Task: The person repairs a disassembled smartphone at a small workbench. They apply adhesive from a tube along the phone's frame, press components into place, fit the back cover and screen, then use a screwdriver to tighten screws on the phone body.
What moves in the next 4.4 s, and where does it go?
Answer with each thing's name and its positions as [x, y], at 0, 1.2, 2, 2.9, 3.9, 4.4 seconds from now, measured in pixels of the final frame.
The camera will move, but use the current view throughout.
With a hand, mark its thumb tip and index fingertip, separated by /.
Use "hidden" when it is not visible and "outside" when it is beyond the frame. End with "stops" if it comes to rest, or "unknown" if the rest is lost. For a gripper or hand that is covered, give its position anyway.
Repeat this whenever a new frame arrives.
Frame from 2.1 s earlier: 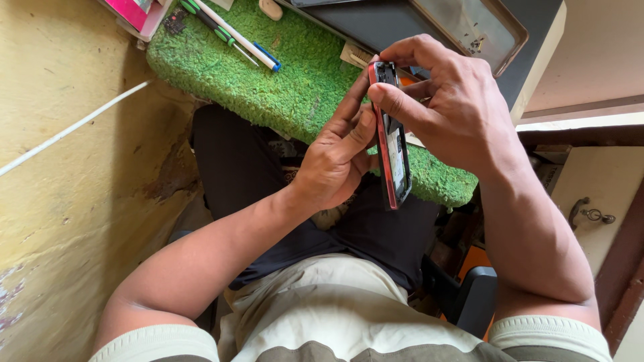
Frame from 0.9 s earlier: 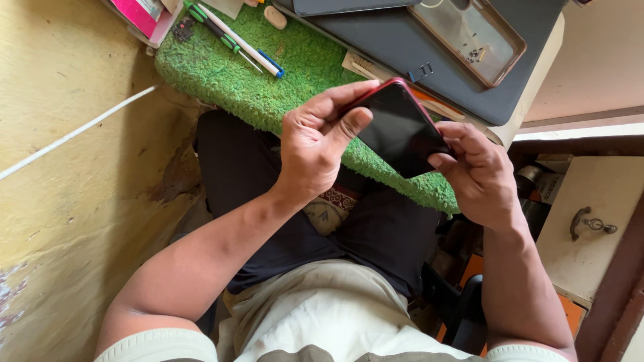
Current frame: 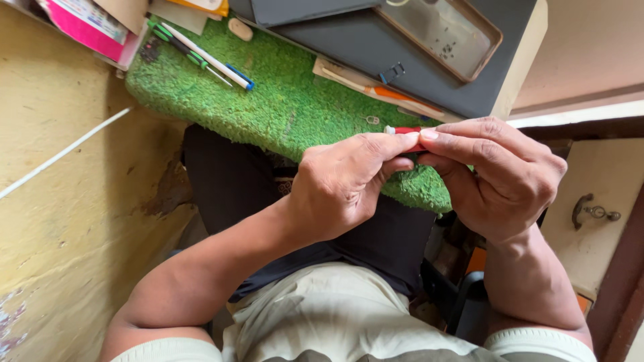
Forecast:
red smartphone with open back: [415, 147] [396, 160] [388, 149] [401, 138] [411, 142] [410, 142]
left hand: [398, 157]/[410, 136] [382, 152]/[381, 135] [368, 158]/[368, 141] [362, 150]/[364, 124] [398, 148]/[401, 127] [396, 147]/[409, 115]
right hand: [420, 140]/[429, 126] [413, 156]/[422, 137] [415, 153]/[427, 132] [442, 143]/[462, 123] [423, 147]/[439, 134] [406, 150]/[419, 131]

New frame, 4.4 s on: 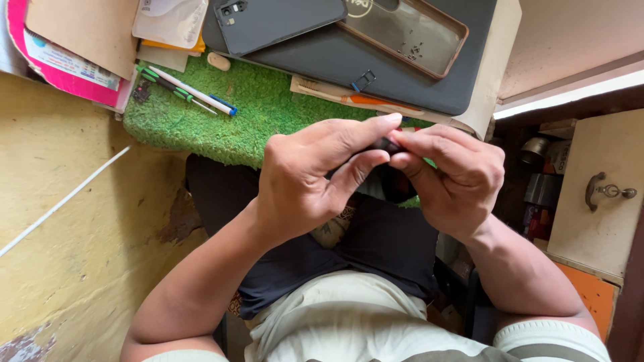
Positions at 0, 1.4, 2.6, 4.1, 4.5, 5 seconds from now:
red smartphone with open back: [390, 145] [377, 141] [385, 171] [365, 156] [365, 154] [363, 132]
left hand: [375, 152]/[380, 121] [351, 149]/[348, 135] [366, 169]/[369, 152] [339, 152]/[333, 133] [332, 144]/[327, 125] [320, 121]/[319, 105]
right hand: [391, 152]/[400, 133] [424, 140]/[436, 119] [410, 161]/[418, 144] [450, 140]/[462, 119] [448, 143]/[457, 114] [437, 161]/[447, 118]

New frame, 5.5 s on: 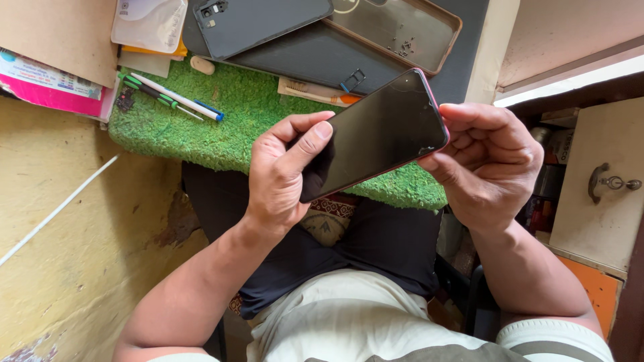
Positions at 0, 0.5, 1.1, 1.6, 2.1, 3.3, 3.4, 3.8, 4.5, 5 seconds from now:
red smartphone with open back: [370, 136] [380, 152] [377, 140] [337, 130] [335, 128] [325, 113] [328, 112] [353, 92] stops
left hand: [324, 130]/[331, 119] [355, 153]/[368, 121] [353, 148]/[362, 105] [288, 122]/[388, 125] [293, 126]/[367, 100] [346, 137]/[309, 108] [348, 139]/[311, 108] [336, 125]/[324, 77] [333, 120]/[319, 69] [335, 122]/[318, 71]
right hand: [431, 155]/[451, 113] [412, 159]/[436, 86] [412, 158]/[440, 66] [410, 145]/[427, 109] [384, 157]/[396, 139] [347, 169]/[370, 116] [348, 167]/[372, 112] [353, 153]/[394, 85] [349, 155]/[394, 79] [351, 155]/[393, 79]

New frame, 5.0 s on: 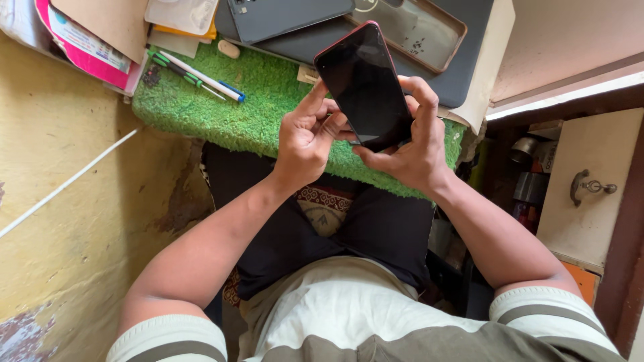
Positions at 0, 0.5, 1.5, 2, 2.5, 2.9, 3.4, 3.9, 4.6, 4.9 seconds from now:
red smartphone with open back: [364, 86] [365, 90] [364, 91] [364, 90] [363, 90] [365, 89] [366, 88] [380, 106] [298, 49] [295, 51]
red and white screwdriver: [406, 123] [406, 123] [406, 123] [406, 123] [406, 123] [406, 123] [406, 123] [406, 123] [393, 136] [392, 127]
small adhesive tube: [390, 141] [390, 141] [390, 141] [390, 141] [390, 141] [390, 141] [390, 141] [390, 141] [379, 136] [388, 125]
left hand: [343, 116]/[331, 68] [343, 119]/[332, 71] [342, 120]/[331, 74] [342, 119]/[331, 72] [342, 119]/[333, 72] [342, 118]/[333, 71] [345, 116]/[337, 68] [313, 111]/[335, 67] [239, 88]/[238, 24] [235, 88]/[237, 22]
right hand: [356, 149]/[401, 78] [356, 151]/[401, 81] [355, 153]/[401, 81] [355, 154]/[401, 81] [355, 154]/[400, 80] [355, 153]/[400, 79] [356, 158]/[400, 78] [414, 117]/[429, 111] [384, 148]/[393, 125] [399, 126]/[402, 116]

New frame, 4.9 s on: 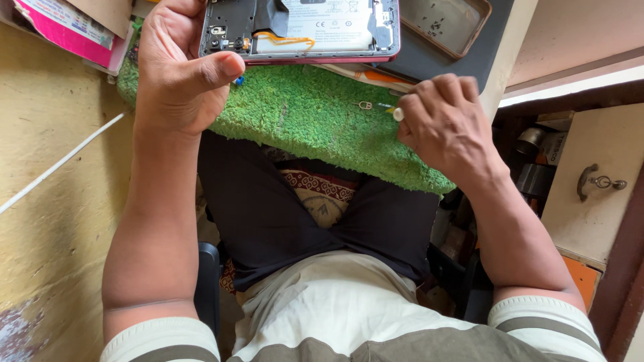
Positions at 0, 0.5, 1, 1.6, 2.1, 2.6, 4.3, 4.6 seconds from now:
red smartphone with open back: [300, 27] [287, 52] [312, 106] [342, 119] [343, 124] stops
red and white screwdriver: [399, 114] [373, 107] [417, 103] [418, 97] [415, 104] stops
small adhesive tube: [395, 113] hidden hidden [406, 98] [406, 108] stops
metal SIM ejector pin: [365, 105] hidden hidden hidden hidden [429, 116] hidden hidden
left hand: [232, 69]/outside [232, 96]/[232, 3] [264, 136]/[283, 48] [306, 145]/[314, 75] [315, 153]/[325, 81] [297, 154]/[306, 75] [364, 170]/[377, 140] [361, 164]/[372, 143]
right hand: [406, 113]/[409, 103] [366, 116]/[384, 101] [406, 107]/[422, 99] [404, 108]/[421, 89] [408, 140]/[417, 130] [426, 119]/[437, 113] unknown

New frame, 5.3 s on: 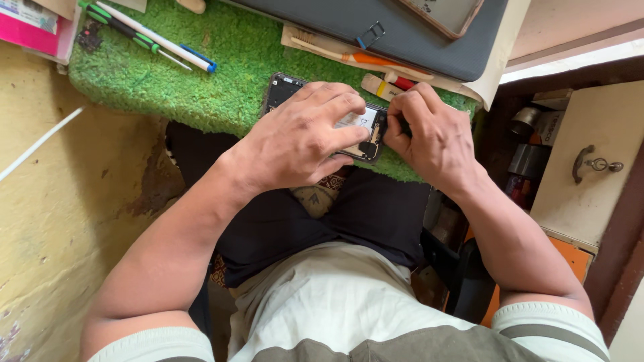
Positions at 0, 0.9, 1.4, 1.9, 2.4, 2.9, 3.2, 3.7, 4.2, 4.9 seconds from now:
red and white screwdriver: [404, 83] [407, 87] [455, 82] [458, 106] [449, 115] [448, 114] [448, 115] [453, 106] [455, 101] [454, 100]
left hand: [345, 163]/[364, 134] [346, 163]/[368, 121] [355, 166]/[382, 105] [359, 168]/[390, 111] [357, 172]/[385, 112] stops
right hand: [391, 120]/[397, 112] [410, 94]/[420, 87] [451, 90]/[491, 54] [451, 113]/[498, 85] [441, 123]/[483, 102] [440, 123]/[482, 102] [440, 123]/[482, 103] [445, 115]/[489, 89] [449, 110]/[490, 80] [448, 106]/[491, 79]

